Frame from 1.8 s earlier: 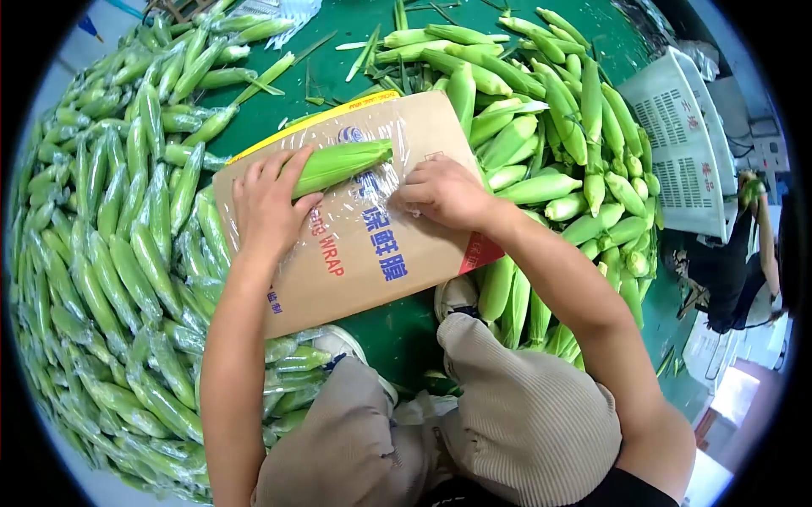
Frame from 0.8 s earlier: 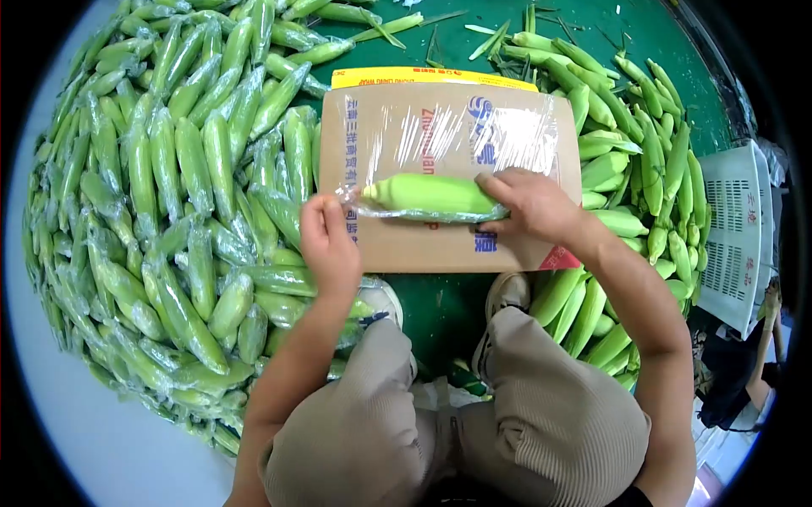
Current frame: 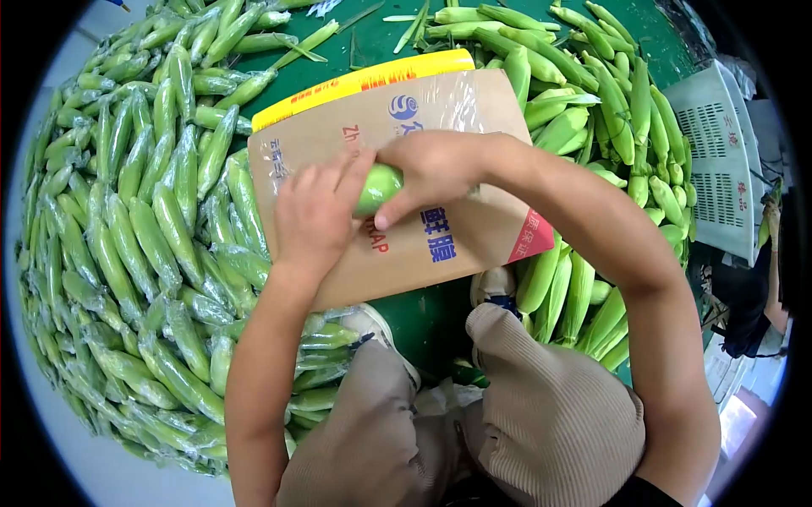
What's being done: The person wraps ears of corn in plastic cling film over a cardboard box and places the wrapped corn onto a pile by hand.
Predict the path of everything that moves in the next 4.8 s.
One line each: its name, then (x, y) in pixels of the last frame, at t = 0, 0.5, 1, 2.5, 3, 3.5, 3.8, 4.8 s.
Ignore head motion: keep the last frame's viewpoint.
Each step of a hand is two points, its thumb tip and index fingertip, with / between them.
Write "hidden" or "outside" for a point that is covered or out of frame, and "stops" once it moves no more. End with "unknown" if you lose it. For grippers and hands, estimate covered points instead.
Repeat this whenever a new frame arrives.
green ear of corn: (383, 188) (437, 331) (360, 361) hidden hidden hidden hidden hidden
green ear of corn: hidden hidden hidden (336, 159) (357, 154) (329, 159) (370, 149) (377, 196)
yellow roll of cling film: (362, 82) (334, 90) (353, 90) stops
left hand: (362, 205)/(365, 157) (401, 370)/(406, 322) (313, 363)/(294, 339) (353, 201)/(327, 146) (371, 183)/(364, 124) (323, 222)/(292, 186) (279, 214)/(276, 208) (332, 187)/(336, 155)
right hand: (384, 212)/(385, 165) (357, 220)/(325, 174) (417, 389)/(389, 345) (380, 177)/(371, 133) (465, 201)/(457, 186) (384, 179)/(369, 127) (422, 177)/(417, 128) (353, 203)/(359, 170)

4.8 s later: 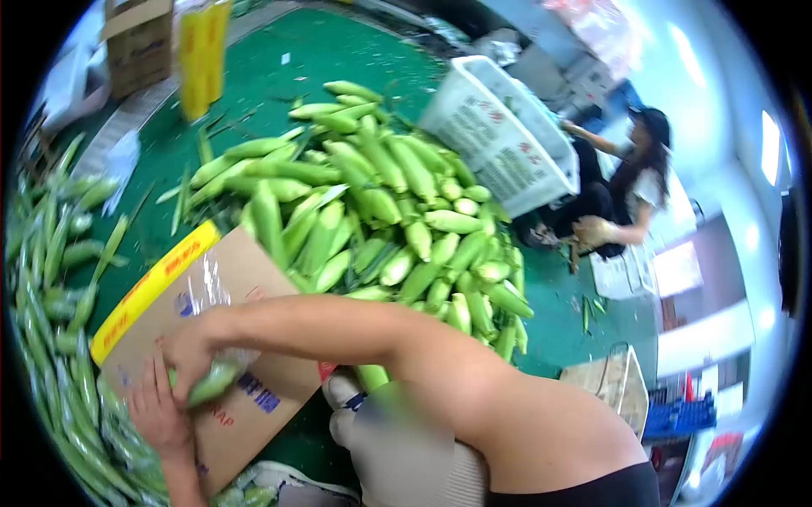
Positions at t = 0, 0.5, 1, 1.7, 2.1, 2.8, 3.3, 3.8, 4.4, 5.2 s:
green ear of corn: (203, 384) (283, 453) (276, 484) hidden hidden hidden hidden hidden hidden hidden
green ear of corn: hidden hidden hidden (365, 356) (369, 362) (149, 321) (161, 312) (149, 321) (149, 317) (164, 361)
yellow roll of cling film: (155, 286) (147, 289) (163, 281) (163, 281) (163, 281) (163, 281) (163, 281) (163, 281) (163, 281) (169, 269)
long loose corn husk leaf: hidden hidden hidden hidden hidden (181, 358) (188, 373) (166, 366) (301, 478) (294, 448)
left hand: (171, 391)/(160, 366) (287, 482)/(268, 447) outside/(254, 486) outside (209, 424)/(170, 395) (137, 362)/(110, 335) (160, 346)/(144, 300) (146, 385)/(108, 360) (150, 406)/(132, 387) (129, 323)/(108, 304)
right hand: (189, 400)/(182, 369) (187, 408)/(150, 387) outside/(286, 498) (368, 291)/(379, 272) (359, 361)/(356, 329) (157, 299)/(169, 288) (230, 301)/(220, 298) (178, 322)/(164, 284) (175, 327)/(164, 288) (197, 385)/(171, 335)

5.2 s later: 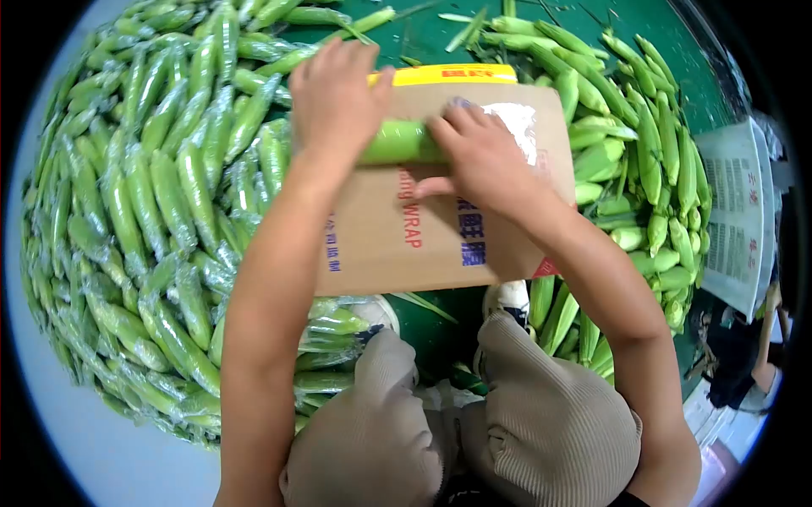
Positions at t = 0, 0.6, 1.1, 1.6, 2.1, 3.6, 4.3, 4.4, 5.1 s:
green ear of corn: (396, 142) (439, 194) (426, 374) (303, 326) hidden hidden hidden hidden hidden
green ear of corn: hidden hidden hidden hidden hidden (415, 119) (402, 128) (412, 160) (409, 116)
yellow roll of cling film: (419, 76) (385, 84) (372, 82) (372, 82) (372, 82) (372, 82) (372, 82) (417, 83) (423, 79)
left hand: (391, 79)/(373, 49) (413, 218)/(426, 174) (396, 404)/(427, 350) (230, 392)/(235, 349) (114, 324)/(116, 307) (386, 148)/(392, 94) (298, 167)/(297, 158) (298, 182)/(300, 172) (403, 144)/(419, 96)
right hand: (421, 188)/(435, 123) (398, 158)/(371, 126) (416, 292)/(385, 244) (380, 357)/(354, 298) (611, 164)/(625, 147) (532, 149)/(526, 144) (445, 165)/(448, 120) (459, 196)/(455, 150) (432, 145)/(437, 98)

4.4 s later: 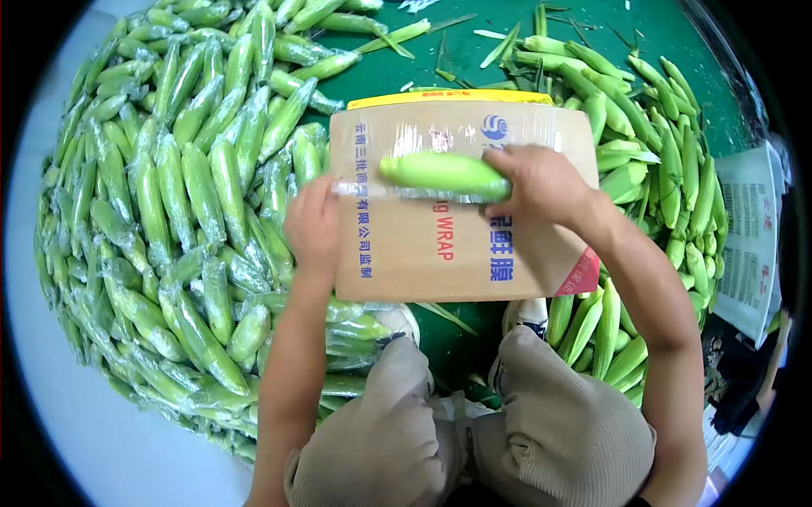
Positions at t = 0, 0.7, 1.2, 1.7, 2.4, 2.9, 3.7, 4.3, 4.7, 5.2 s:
green ear of corn: (449, 175) (449, 132) (478, 261) (435, 358) (309, 300) hidden hidden hidden hidden hidden
green ear of corn: hidden hidden hidden hidden hidden hidden (550, 112) (466, 138) (428, 134) (449, 170)
yellow roll of cling film: (449, 96) (466, 98) (432, 90) (427, 95) (427, 95) (427, 95) (427, 95) (427, 95) (427, 95) (449, 96)
left hand: (338, 188)/(340, 178) (443, 159)/(461, 114) (449, 291)/(456, 248) (406, 387)/(428, 335) (374, 325)/(332, 262) (289, 226)/(284, 199) (403, 226)/(398, 184) (442, 162)/(454, 112) (410, 155)/(391, 96) (338, 195)/(338, 180)
right hand: (492, 213)/(490, 168) (469, 161)/(476, 116) (434, 197)/(411, 144) (463, 369)/(423, 314) (414, 248)/(384, 250) (649, 222)/(657, 209) (571, 171)/(585, 122) (543, 198)/(538, 185) (468, 162)/(477, 116) (490, 209)/(481, 161)

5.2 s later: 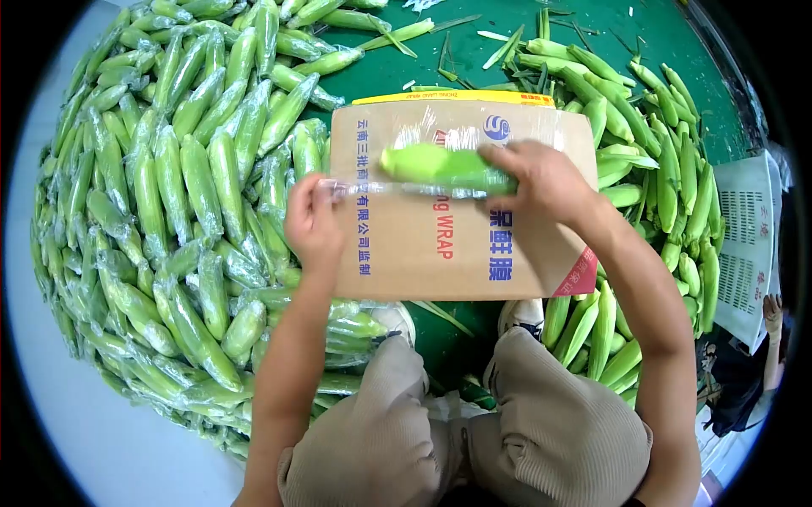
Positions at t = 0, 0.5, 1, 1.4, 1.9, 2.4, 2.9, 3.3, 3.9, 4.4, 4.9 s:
green ear of corn: (450, 169) (429, 129) (485, 222) (462, 381) (381, 309) hidden hidden hidden hidden hidden hidden
green ear of corn: hidden hidden hidden hidden hidden hidden (670, 184) (461, 154) (458, 152) (454, 138) (460, 216)
yellow roll of cling film: (452, 95) (449, 95) (444, 79) (426, 94) (426, 94) (426, 94) (426, 94) (426, 94) (426, 94) (426, 94) (436, 94)
left hand: (338, 191)/(339, 175) (418, 87)/(407, 62) (449, 242)/(472, 196) (436, 398)/(460, 364) (332, 319)/(322, 274) (83, 255)/(87, 226) (410, 236)/(408, 191) (434, 172)/(438, 122) (436, 178)/(445, 126) (363, 188)/(354, 169) (441, 224)/(440, 191)
right hand: (491, 209)/(483, 161) (464, 181)/(474, 116) (438, 171)/(415, 131) (427, 203)/(406, 152) (433, 363)/(422, 307) (624, 198)/(636, 181) (661, 199)/(658, 200) (487, 194)/(485, 127) (518, 158)/(520, 137) (491, 173)/(505, 135) (479, 230)/(490, 176)

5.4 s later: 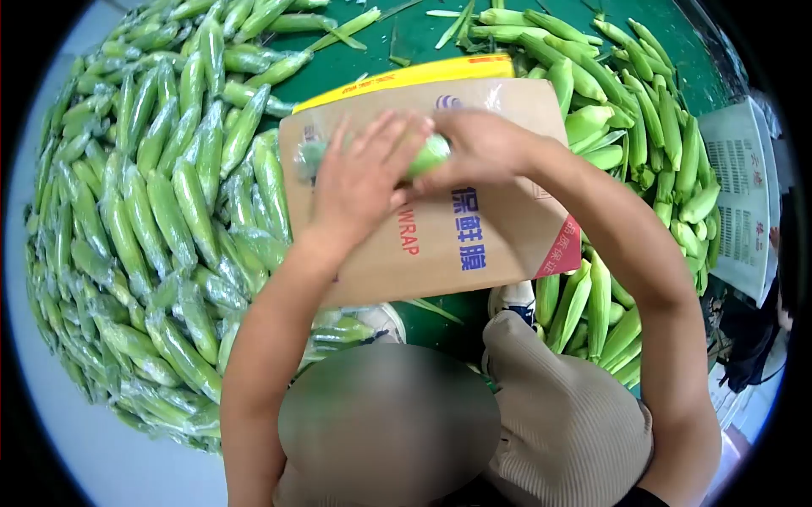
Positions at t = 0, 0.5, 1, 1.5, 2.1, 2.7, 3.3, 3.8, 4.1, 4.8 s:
green ear of corn: (400, 156) (468, 350) (401, 354) (135, 300) hidden hidden hidden hidden hidden hidden
green ear of corn: hidden hidden hidden hidden hidden (596, 180) (418, 116) (416, 128) (391, 115) (378, 165)
yellow roll of cling film: (403, 76) (382, 79) (397, 84) stops
left hand: (410, 174)/(422, 126) (444, 378)/(470, 330) (372, 386)/(388, 334) (125, 316)/(128, 266) (350, 228)/(342, 182) (358, 236)/(342, 196) (403, 151)/(411, 97) (408, 157)/(410, 101) (328, 184)/(312, 155) (352, 120)/(335, 99)
right hand: (424, 186)/(425, 138) (393, 199)/(366, 151) (446, 375)/(430, 327) (383, 316)/(343, 220) (645, 199)/(666, 195) (648, 237)/(634, 164) (525, 179)/(502, 122) (472, 135)/(470, 102) (438, 141)/(432, 92) (419, 194)/(416, 134)

